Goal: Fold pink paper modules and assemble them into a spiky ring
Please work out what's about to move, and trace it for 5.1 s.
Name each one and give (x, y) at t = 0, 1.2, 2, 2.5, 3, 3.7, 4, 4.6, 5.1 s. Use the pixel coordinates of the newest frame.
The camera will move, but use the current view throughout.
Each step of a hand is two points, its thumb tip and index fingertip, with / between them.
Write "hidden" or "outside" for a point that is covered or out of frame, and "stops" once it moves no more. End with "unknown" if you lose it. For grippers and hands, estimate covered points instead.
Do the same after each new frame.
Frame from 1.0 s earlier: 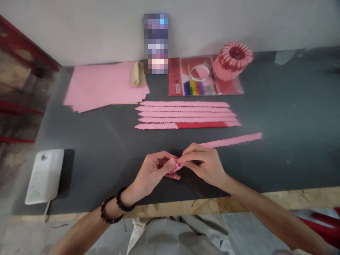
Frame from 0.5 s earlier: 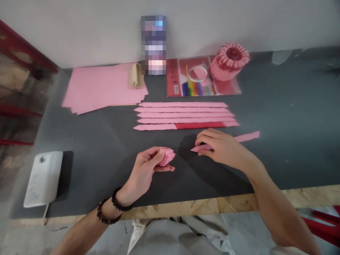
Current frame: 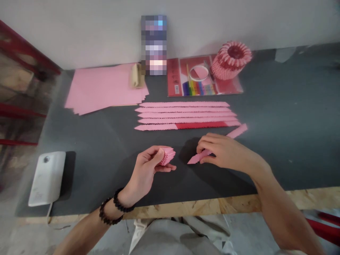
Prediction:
curved spiky pink paper module assembly: (168, 156) (170, 161) (171, 164) (173, 164) (170, 163) (168, 159) (173, 163) stops
long strip of nested pink paper modules: (227, 137) (223, 136) (216, 138) stops
short stack of pink paper modules: hidden (188, 144) (187, 159) (186, 159) (183, 160) (189, 161) (188, 154) (187, 159) (185, 159)
left hand: (166, 148)/(170, 151) (170, 152)/(174, 157) (173, 155)/(177, 160) (173, 156)/(178, 161) (172, 156)/(177, 157) (169, 152)/(175, 154) (172, 155)/(178, 158) stops
right hand: (200, 157)/(202, 155) (195, 144)/(187, 144) (186, 158)/(183, 158) (186, 159)/(180, 159) (183, 160)/(180, 158) (196, 159)/(193, 160) (187, 155)/(187, 150) (189, 157)/(186, 159) (188, 156)/(185, 159)

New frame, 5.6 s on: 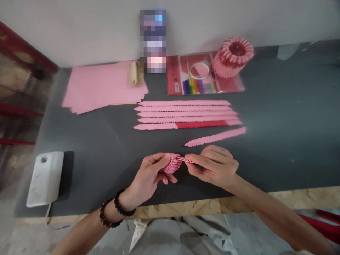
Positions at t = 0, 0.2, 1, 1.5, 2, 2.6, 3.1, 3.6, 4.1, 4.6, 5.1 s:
left hand: (173, 155)/(178, 159) (174, 155)/(179, 160) (175, 158)/(179, 158) (174, 161)/(179, 159) (169, 153)/(175, 155) (174, 156)/(180, 159) (176, 159)/(183, 162) (176, 159)/(182, 161) (179, 165)/(182, 157) (172, 167)/(176, 159) (172, 167)/(176, 158)
right hand: (190, 157)/(186, 159) (190, 157)/(186, 160) (187, 163)/(184, 166) (186, 164)/(184, 166) (192, 158)/(190, 163) (187, 160)/(185, 159) (186, 163)/(182, 161) (187, 163)/(181, 165) (188, 166)/(179, 171) (179, 167)/(180, 159) (178, 167)/(181, 163)

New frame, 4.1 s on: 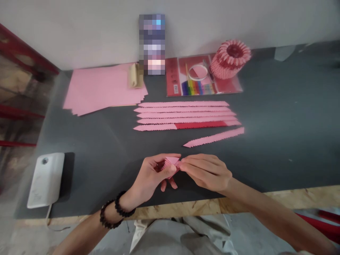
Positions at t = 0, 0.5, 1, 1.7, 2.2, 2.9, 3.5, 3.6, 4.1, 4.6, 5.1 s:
curved spiky pink paper module assembly: (171, 164) (171, 165) (170, 167) (175, 165) (175, 168) (176, 169) (173, 159) (176, 155) (175, 165) (168, 174) (167, 187)
short stack of pink paper modules: (180, 164) (181, 163) (186, 161) (194, 158) (193, 161) (191, 165) (194, 162) (196, 157) (192, 164) (186, 173) (189, 172)
left hand: (178, 166)/(181, 158) (171, 168)/(175, 160) (172, 168)/(175, 159) (174, 157)/(180, 168) (176, 161)/(177, 163) (178, 162)/(176, 168) (175, 164)/(177, 155) (173, 160)/(177, 151) (172, 159)/(181, 157) (149, 148)/(173, 171) (145, 153)/(171, 182)
right hand: (187, 167)/(178, 171) (178, 167)/(179, 160) (177, 167)/(180, 164) (184, 161)/(188, 154) (180, 175)/(174, 159) (178, 176)/(176, 167) (180, 165)/(179, 152) (182, 160)/(182, 149) (179, 172)/(174, 158) (173, 181)/(168, 166) (165, 193)/(162, 178)

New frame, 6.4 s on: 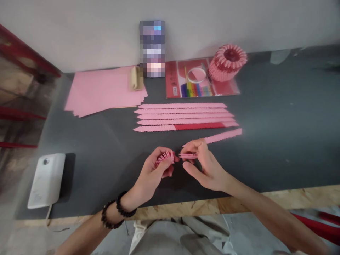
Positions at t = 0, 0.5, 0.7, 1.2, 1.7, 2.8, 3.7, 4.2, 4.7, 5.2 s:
curved spiky pink paper module assembly: (165, 157) (164, 164) (164, 162) (167, 162) (165, 163) (162, 160) (167, 166) stops
short stack of pink paper modules: (188, 156) (179, 162) (177, 162) (175, 163) (175, 160) (174, 166) (177, 165) (177, 165) (173, 163) (173, 164)
left hand: (173, 155)/(173, 157) (174, 156)/(174, 160) (171, 153)/(174, 162) (173, 156)/(178, 160) (174, 160)/(175, 155) (163, 150)/(166, 154) (167, 153)/(170, 161) (168, 153)/(171, 161) (166, 153)/(167, 161) (171, 157)/(170, 165)
right hand: (182, 163)/(186, 154) (178, 163)/(180, 164) (182, 162)/(173, 161) (179, 167)/(171, 167) (178, 156)/(179, 168) (180, 172)/(173, 172) (181, 163)/(177, 165) (180, 163)/(176, 165) (179, 165)/(174, 169) (180, 163)/(173, 168)

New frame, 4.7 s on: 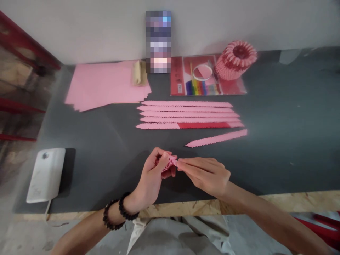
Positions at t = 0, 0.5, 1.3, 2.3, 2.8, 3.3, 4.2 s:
curved spiky pink paper module assembly: (169, 164) (169, 164) (169, 162) (171, 161) (171, 162) (172, 165) (175, 168)
left hand: (169, 151)/(169, 159) (175, 156)/(173, 163) (177, 160)/(175, 160) (177, 156)/(176, 164) (176, 155)/(175, 163) (175, 154)/(175, 161) (176, 156)/(173, 166)
right hand: (182, 164)/(177, 168) (183, 163)/(177, 167) (183, 169)/(180, 169) (184, 161)/(178, 162) (180, 163)/(177, 164) (181, 161)/(177, 166) (175, 169)/(180, 170)

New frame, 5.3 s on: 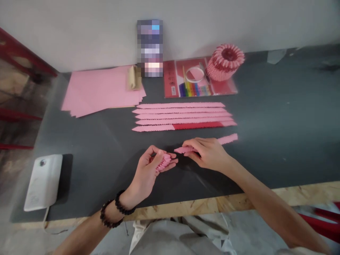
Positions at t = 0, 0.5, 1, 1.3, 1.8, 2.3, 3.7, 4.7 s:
curved spiky pink paper module assembly: (164, 161) (166, 165) (165, 166) (165, 166) (168, 168) (169, 168) (169, 166) (167, 164)
short stack of pink paper modules: (184, 150) (184, 148) (178, 160) (182, 161) (182, 163) (179, 164) (175, 162) (176, 162)
right hand: (185, 152)/(186, 150) (190, 145)/(180, 147) (183, 159)/(175, 157) (180, 161)/(179, 161) (182, 162)/(180, 164) (180, 165)/(179, 166) (176, 167)/(175, 162) (180, 165)/(178, 166)

